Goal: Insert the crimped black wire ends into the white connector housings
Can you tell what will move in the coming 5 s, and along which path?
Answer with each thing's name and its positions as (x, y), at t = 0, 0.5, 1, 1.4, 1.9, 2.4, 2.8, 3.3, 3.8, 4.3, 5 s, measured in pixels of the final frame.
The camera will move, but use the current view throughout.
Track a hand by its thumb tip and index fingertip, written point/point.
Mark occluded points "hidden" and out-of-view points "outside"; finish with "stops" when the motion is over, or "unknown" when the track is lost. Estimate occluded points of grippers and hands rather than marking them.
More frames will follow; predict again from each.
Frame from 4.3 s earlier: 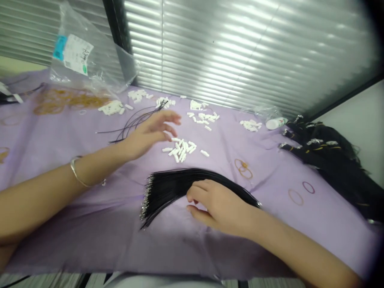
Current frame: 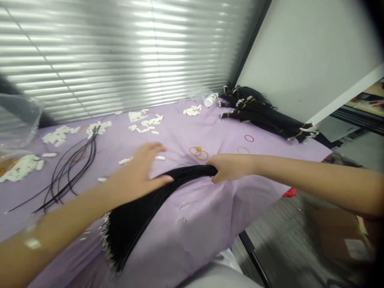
black wire bundle with one fanned end: (165, 182) (161, 199) (155, 203) (156, 204) (156, 206) (157, 205) (157, 205) (156, 206) (155, 207) (156, 209) (158, 206)
yellow rubber band: (202, 155) (202, 155) (202, 155) (202, 155) (204, 154) (209, 150) (211, 154) (213, 159) (216, 165) (211, 168) (209, 170)
left hand: (167, 176)/(165, 154) (205, 173)/(200, 174) unknown
right hand: (216, 180)/(216, 179) (231, 152)/(214, 145) (214, 161)/(198, 154) (218, 139)/(201, 142) (209, 161)/(207, 164) (213, 149)/(212, 151) (210, 158)/(210, 161) (213, 161)/(204, 164) (217, 161)/(226, 165) (214, 173)/(218, 180) (217, 193)/(217, 189)

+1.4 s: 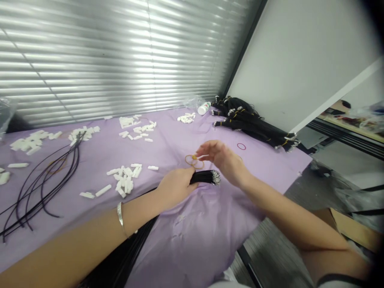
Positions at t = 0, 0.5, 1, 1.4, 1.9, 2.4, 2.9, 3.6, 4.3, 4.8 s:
black wire bundle with one fanned end: (150, 221) (149, 222) (150, 220) (151, 220) (149, 222) (148, 223) (149, 226) (152, 222) (156, 213) (156, 211)
yellow rubber band: (198, 164) (199, 162) (204, 158) (206, 162) (209, 168) (212, 174) (208, 177) (205, 179) (196, 173) (198, 167)
right hand: (217, 149)/(198, 151) (205, 170)/(204, 173) (209, 157)/(209, 159) (208, 167)/(208, 171) (212, 171)/(202, 174) (215, 170)/(223, 175) (213, 183)/(217, 191) (215, 204)/(215, 200) (203, 203)/(200, 198) (232, 177)/(238, 187)

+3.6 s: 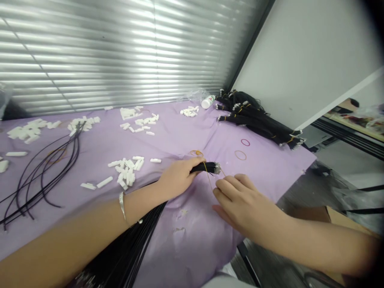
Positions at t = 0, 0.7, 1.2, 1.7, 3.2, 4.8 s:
black wire bundle with one fanned end: (153, 214) (157, 206) (157, 204) (156, 207) (156, 210) (157, 199)
yellow rubber band: (208, 174) (198, 167) (201, 161) (195, 157) (207, 162) (187, 153)
left hand: (199, 169)/(208, 161) (199, 164)/(201, 153) (193, 157)/(195, 148) (194, 159)/(197, 149) (196, 160)/(201, 153) (186, 149)/(186, 141)
right hand: (217, 199)/(217, 195) (205, 197)/(202, 192) (237, 172)/(242, 182) (217, 176)/(210, 159) (204, 179)/(212, 150) (198, 206)/(209, 200)

